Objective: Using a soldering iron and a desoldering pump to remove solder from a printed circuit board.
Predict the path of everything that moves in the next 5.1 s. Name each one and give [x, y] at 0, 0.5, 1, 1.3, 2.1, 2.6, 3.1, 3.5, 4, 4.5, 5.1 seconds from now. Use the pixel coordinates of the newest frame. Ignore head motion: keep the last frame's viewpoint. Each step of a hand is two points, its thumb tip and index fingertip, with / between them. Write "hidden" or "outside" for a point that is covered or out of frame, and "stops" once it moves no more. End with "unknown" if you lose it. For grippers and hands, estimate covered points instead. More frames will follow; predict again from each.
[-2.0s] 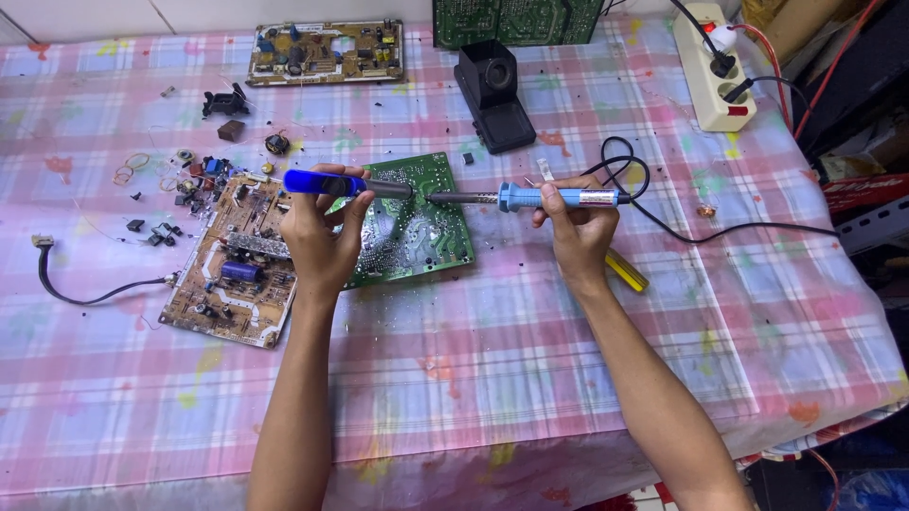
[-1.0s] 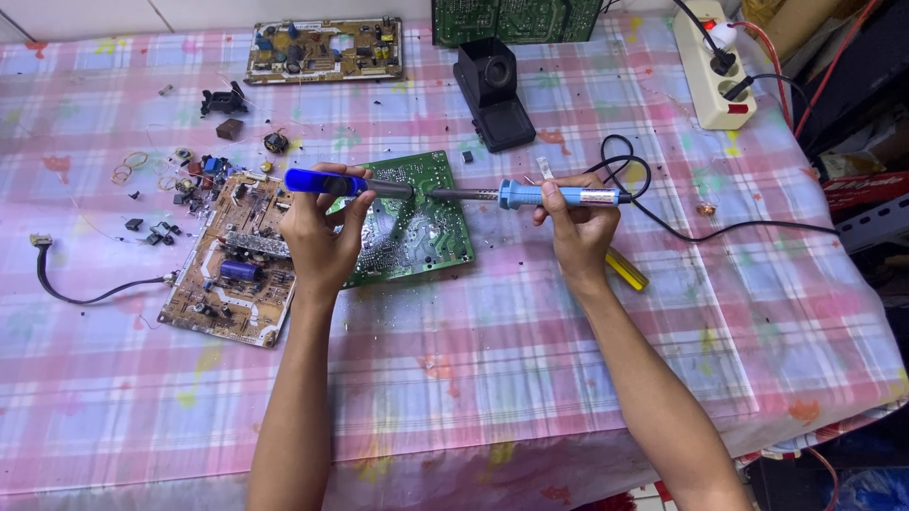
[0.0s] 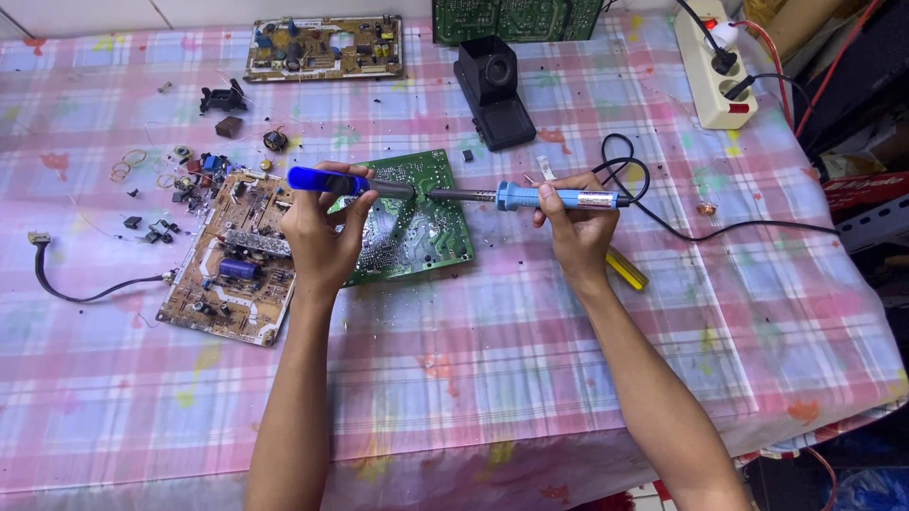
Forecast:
light blue soldering iron: [525, 197] [522, 198] [523, 196] [524, 195] [532, 192] [555, 184] [555, 186] [540, 189] [537, 190] [526, 194] [530, 190]
blue and silver desoldering pump: [354, 185] [353, 184] [354, 185] [355, 185] [360, 186] [425, 120] [352, 131] [288, 195] [282, 207] [294, 202] [332, 197]
left hand: [371, 189]/[343, 169] [369, 189]/[343, 169] [372, 191]/[345, 171] [373, 191]/[345, 170] [376, 192]/[352, 172] [444, 144]/[425, 114] [373, 140]/[363, 118] [330, 199]/[311, 192] [277, 208]/[240, 217] [303, 189]/[286, 182] [361, 199]/[329, 184]
right hand: [541, 185]/[547, 188] [537, 187]/[538, 189] [539, 184]/[542, 186] [542, 183]/[545, 187] [552, 178]/[554, 184] [576, 168]/[578, 176] [574, 170]/[576, 178] [562, 174]/[564, 181] [558, 176]/[560, 182] [545, 181]/[549, 184] [551, 175]/[553, 182]

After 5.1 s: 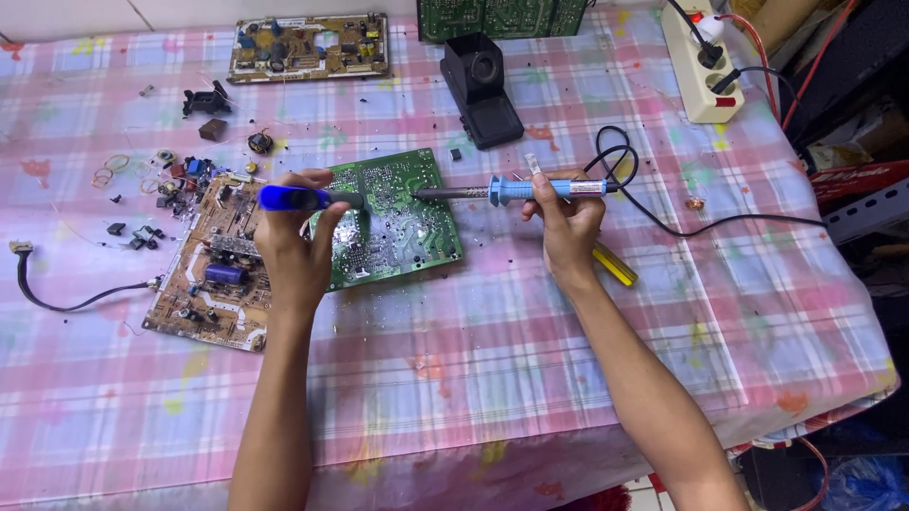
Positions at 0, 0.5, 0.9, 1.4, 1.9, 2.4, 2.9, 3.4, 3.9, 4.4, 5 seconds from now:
light blue soldering iron: [517, 189] [516, 190] [515, 189] [515, 190] [516, 192] [533, 185] [542, 181] [532, 184] [521, 187] stops
blue and silver desoldering pump: [315, 200] [340, 201] [341, 200] [345, 202] [345, 202] [364, 180] [408, 117] [298, 178] [271, 225] [219, 218] [255, 197]
left hand: [346, 202]/[312, 187] [367, 205]/[333, 188] [361, 205]/[331, 190] [367, 208]/[336, 191] [366, 209]/[336, 190] [389, 194]/[363, 167] [434, 144]/[408, 100] [330, 166]/[306, 149] [292, 244]/[285, 238] [230, 219]/[186, 237] [277, 188]/[248, 162]
right hand: [538, 174]/[540, 180] [536, 176]/[539, 181] [535, 176]/[537, 183] [536, 176]/[539, 181] [537, 178]/[540, 182] [555, 170]/[557, 179] [562, 165]/[564, 176] [554, 169]/[556, 179] [541, 173]/[542, 179] stops

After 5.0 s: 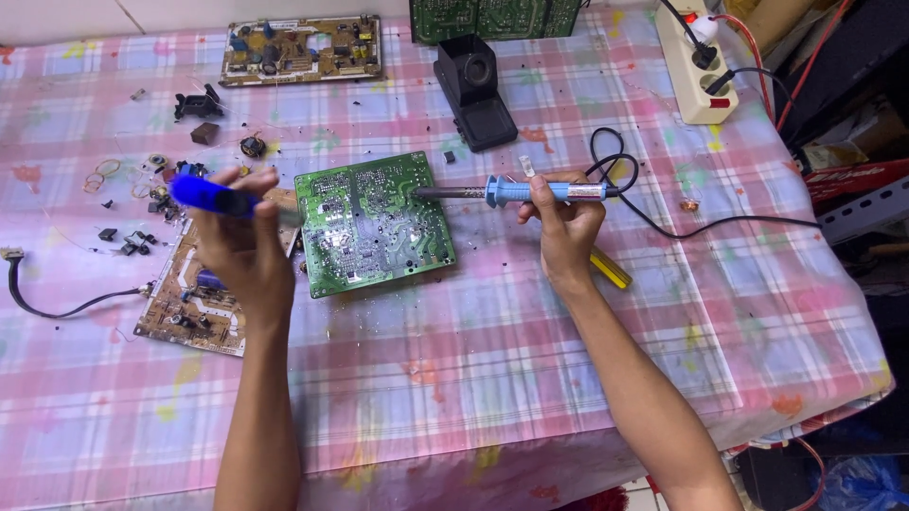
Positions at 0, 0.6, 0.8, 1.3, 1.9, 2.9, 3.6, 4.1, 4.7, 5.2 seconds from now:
light blue soldering iron: [516, 190] [505, 196] [505, 196] [501, 203] [499, 202] [499, 203] [504, 200] [515, 197] [522, 190] [528, 188]
blue and silver desoldering pump: [244, 206] [322, 209] [321, 208] [321, 209] [322, 210] [342, 208] [344, 209] [365, 164] [395, 127] [268, 171]
left hand: [266, 196]/[237, 171] [345, 208]/[313, 193] [344, 208]/[314, 193] [344, 208]/[311, 195] [346, 211]/[318, 197] [360, 218]/[333, 196] [363, 219]/[334, 197] [393, 181]/[363, 155] [409, 140]/[390, 92] [246, 150]/[242, 137]
right hand: [536, 177]/[539, 182] [527, 183]/[528, 186] [527, 183]/[529, 187] [517, 193]/[519, 194] [516, 193]/[516, 190] [516, 194]/[518, 192] [521, 191]/[521, 188] [533, 187]/[535, 188] [541, 181]/[544, 184] [549, 179]/[551, 184]

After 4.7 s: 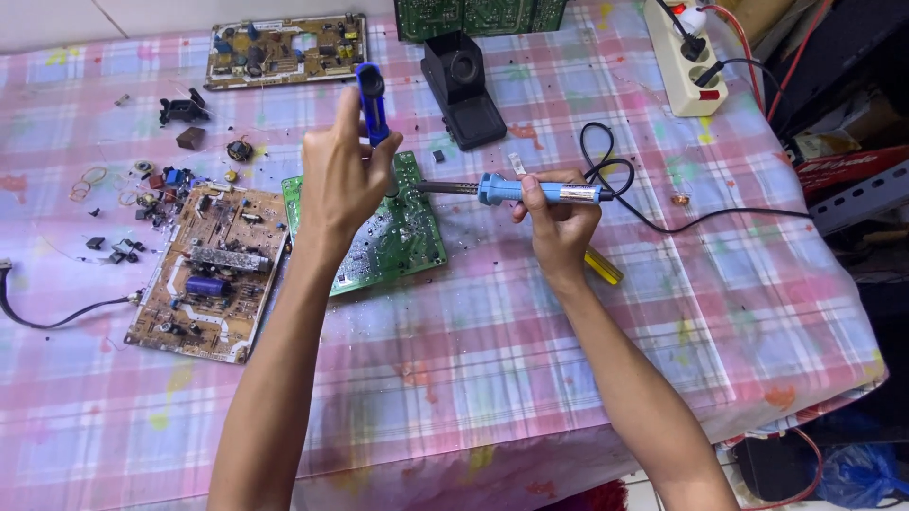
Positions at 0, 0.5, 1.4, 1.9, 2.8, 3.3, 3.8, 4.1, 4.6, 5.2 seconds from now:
light blue soldering iron: [508, 189] [514, 186] [510, 188] [510, 188] [509, 188] [508, 188] [487, 198] [483, 203] [478, 209] [479, 210]
blue and silver desoldering pump: [378, 128] [251, 175] [178, 219] [201, 226] [204, 231] [201, 198] [271, 184] [305, 190] stops
left hand: [393, 140]/[371, 93] [227, 154]/[224, 142] [111, 219]/[146, 220] [157, 214]/[172, 205] [162, 225]/[172, 210] [190, 178]/[156, 162] [293, 176]/[264, 151] [332, 190]/[303, 170] stops
right hand: [527, 179]/[530, 183] [534, 177]/[537, 182] [531, 176]/[536, 184] [532, 176]/[535, 183] [530, 176]/[533, 183] [531, 176]/[535, 184] [502, 188]/[505, 186] [496, 194]/[500, 192] [489, 202]/[495, 201] [489, 201]/[495, 204]

